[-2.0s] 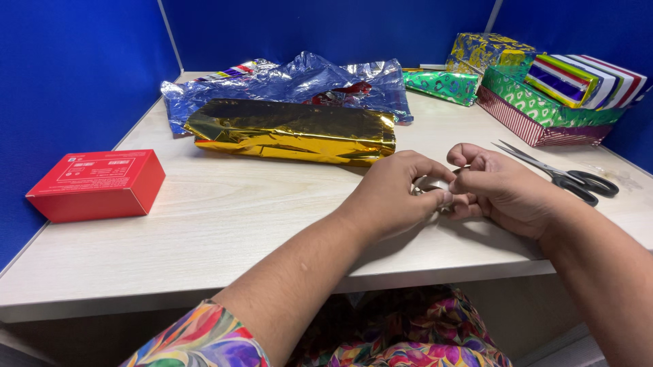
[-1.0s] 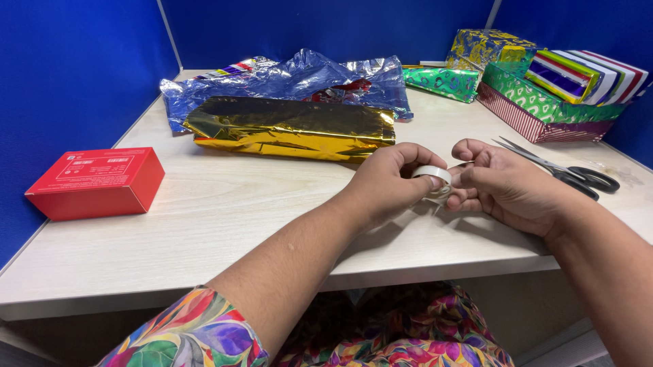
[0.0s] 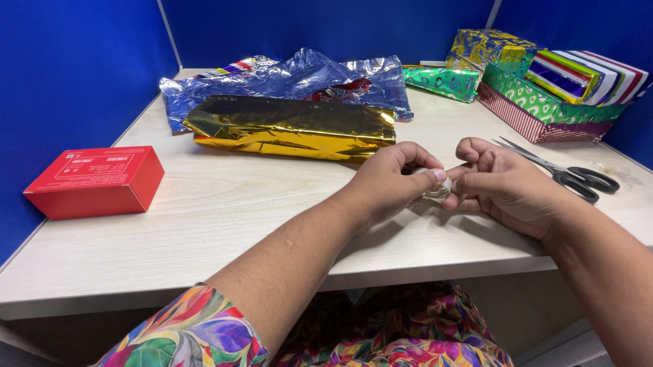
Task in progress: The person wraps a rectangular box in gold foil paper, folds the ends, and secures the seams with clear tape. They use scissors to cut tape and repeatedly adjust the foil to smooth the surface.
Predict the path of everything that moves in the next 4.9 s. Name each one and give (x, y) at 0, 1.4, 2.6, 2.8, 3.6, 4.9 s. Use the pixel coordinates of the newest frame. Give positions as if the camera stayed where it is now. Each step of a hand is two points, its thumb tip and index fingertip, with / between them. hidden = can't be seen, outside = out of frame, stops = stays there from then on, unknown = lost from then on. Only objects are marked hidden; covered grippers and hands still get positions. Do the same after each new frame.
clear tape roll: (435, 186) (433, 185) (436, 186) (421, 167) (435, 173) (440, 181)
left hand: (443, 176)/(440, 173) (441, 176)/(437, 174) (440, 166)/(438, 168) (418, 147)/(424, 150) (433, 166)/(436, 167) (442, 170)/(442, 170)
right hand: (454, 180)/(468, 162) (450, 180)/(466, 162) (455, 178)/(463, 160) (451, 184)/(446, 158) (449, 175)/(453, 148) (464, 171)/(444, 177)

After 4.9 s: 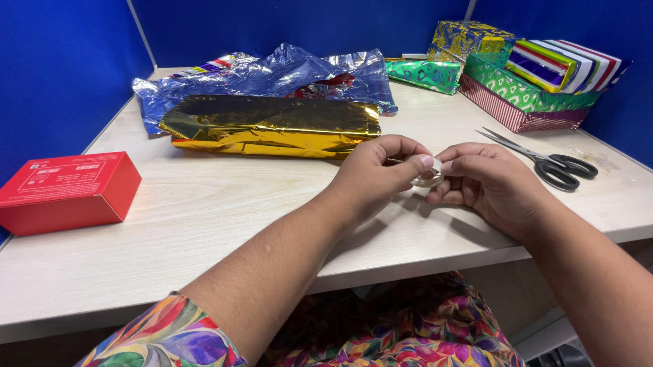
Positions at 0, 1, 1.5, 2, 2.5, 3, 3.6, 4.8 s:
clear tape roll: (428, 172) (437, 174) (436, 175) (440, 178) (441, 179) (427, 162) (420, 157) (410, 157)
left hand: (430, 161)/(430, 161) (435, 164)/(437, 161) (436, 168)/(433, 164) (439, 171)/(437, 167) (438, 173)/(438, 169) (421, 149)/(425, 151) (411, 148)/(409, 138) (397, 159)/(396, 153)
right hand: (452, 162)/(432, 169) (444, 172)/(436, 171) (445, 168)/(434, 172) (448, 173)/(440, 176) (454, 179)/(438, 175) (452, 173)/(431, 164) (428, 165)/(414, 158) (417, 171)/(419, 174)

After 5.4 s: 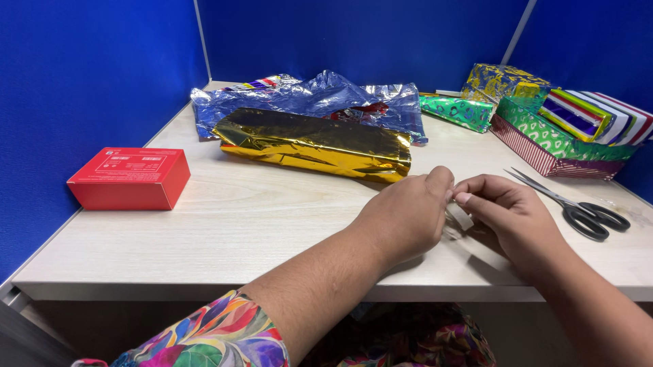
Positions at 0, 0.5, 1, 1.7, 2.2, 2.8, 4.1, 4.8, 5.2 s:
clear tape roll: (457, 216) (461, 222) (467, 209) (464, 215) (463, 245) (460, 242) (457, 243) (456, 242) (461, 218)
black-handled scissors: (571, 207) (571, 207) (571, 207) (571, 207) (571, 207) (571, 207) (544, 239) (549, 236) (556, 222)
piece of clear tape: hidden hidden hidden hidden hidden hidden hidden (462, 176) (470, 151)
left hand: (442, 201)/(440, 191) (460, 195)/(455, 178) (499, 235)/(471, 161) (484, 214)/(467, 171) (499, 230)/(476, 168) (495, 231)/(480, 194) (491, 229)/(481, 188) (489, 227)/(468, 168) (493, 237)/(478, 144)
right hand: (460, 198)/(452, 195) (464, 200)/(459, 198) (485, 187)/(476, 190) (498, 177)/(490, 179) (495, 182)/(488, 183) (575, 184)/(579, 183) (562, 255)/(566, 259) (559, 260)/(560, 250) (545, 230)/(566, 221)

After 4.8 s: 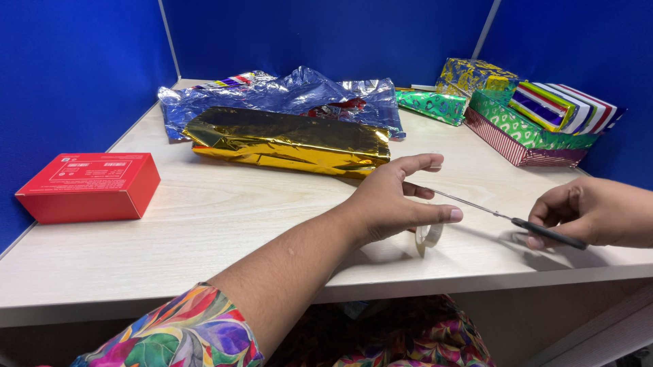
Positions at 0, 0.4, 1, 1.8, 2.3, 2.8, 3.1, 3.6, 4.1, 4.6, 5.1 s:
gold foil-wrapped box: (288, 141) (288, 141) (288, 141) (288, 141) (279, 144) (334, 123) (405, 99) (401, 125) (399, 135) (397, 134) (396, 127)
clear tape roll: (428, 233) (430, 209) (454, 192) hidden hidden hidden (459, 181) stops
black-handled scissors: (518, 222) (524, 209) hidden hidden (546, 215) stops
piece of clear tape: (434, 168) (439, 142) (383, 101) hidden hidden (496, 107) (524, 60) (517, 17) (502, 15) (489, 13) (492, 7)
left hand: (460, 217)/(439, 160) (464, 227)/(447, 136) (443, 165)/(382, 88) (452, 197)/(419, 125) (371, 184)/(355, 108) (369, 145)/(353, 85) (388, 121)/(366, 55) (390, 61)/(394, 62) (384, 51)/(365, 38) (377, 51)/(340, 36) (368, 40)/(332, 32)
right hand: (529, 246)/(530, 235) (515, 217)/(534, 207) (451, 213)/(456, 197) (487, 115)/(477, 116) (440, 163)/(465, 118) (435, 177)/(499, 112) (469, 136)/(529, 65) (464, 90)/(507, 18) (453, 70)/(473, 14) (440, 60)/(482, 16) (431, 50)/(495, 5)

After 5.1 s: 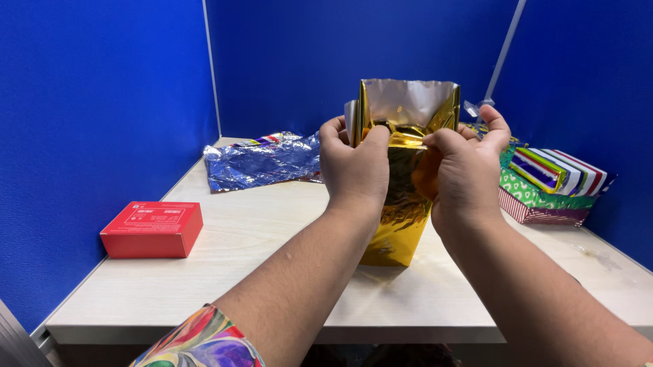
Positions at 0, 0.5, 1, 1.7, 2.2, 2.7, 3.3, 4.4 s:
gold foil-wrapped box: (405, 194) (402, 190) (397, 198) (385, 202) (388, 198) (386, 198) (383, 198) (388, 205)
piece of clear tape: (477, 106) (478, 103) (470, 100) (452, 91) (429, 104) (436, 99) (435, 99) (445, 102)
left hand: (382, 131)/(355, 122) (379, 126)/(351, 126) (395, 122)/(374, 138) (370, 124)/(376, 135) (368, 132)/(370, 105) (367, 131)/(369, 108) (368, 117)/(383, 121) (394, 136)/(345, 97)
right hand: (432, 136)/(482, 103) (426, 141)/(480, 102) (424, 131)/(474, 101) (432, 133)/(463, 91) (425, 137)/(422, 99) (428, 136)/(436, 101) (414, 136)/(435, 101) (432, 133)/(445, 97)

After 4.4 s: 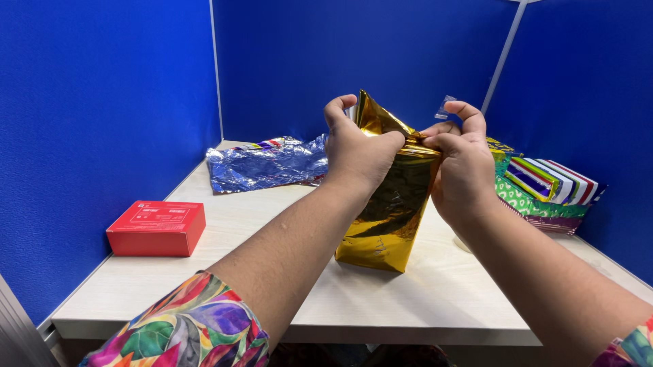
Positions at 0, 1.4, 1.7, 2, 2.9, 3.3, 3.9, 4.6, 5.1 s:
left hand: (397, 139)/(349, 100) (378, 128)/(376, 127) (363, 118)/(378, 123) (375, 130)/(386, 119) (370, 128)/(374, 135) (404, 126)/(388, 132) (403, 149)/(408, 111) (409, 147)/(401, 80) (409, 149)/(401, 82)
right hand: (433, 137)/(447, 103) (434, 142)/(446, 100) (433, 143)/(445, 101) (431, 145)/(443, 102) (438, 141)/(447, 106) (437, 141)/(443, 107) (438, 141)/(444, 106) (443, 128)/(449, 107) (442, 141)/(430, 110)

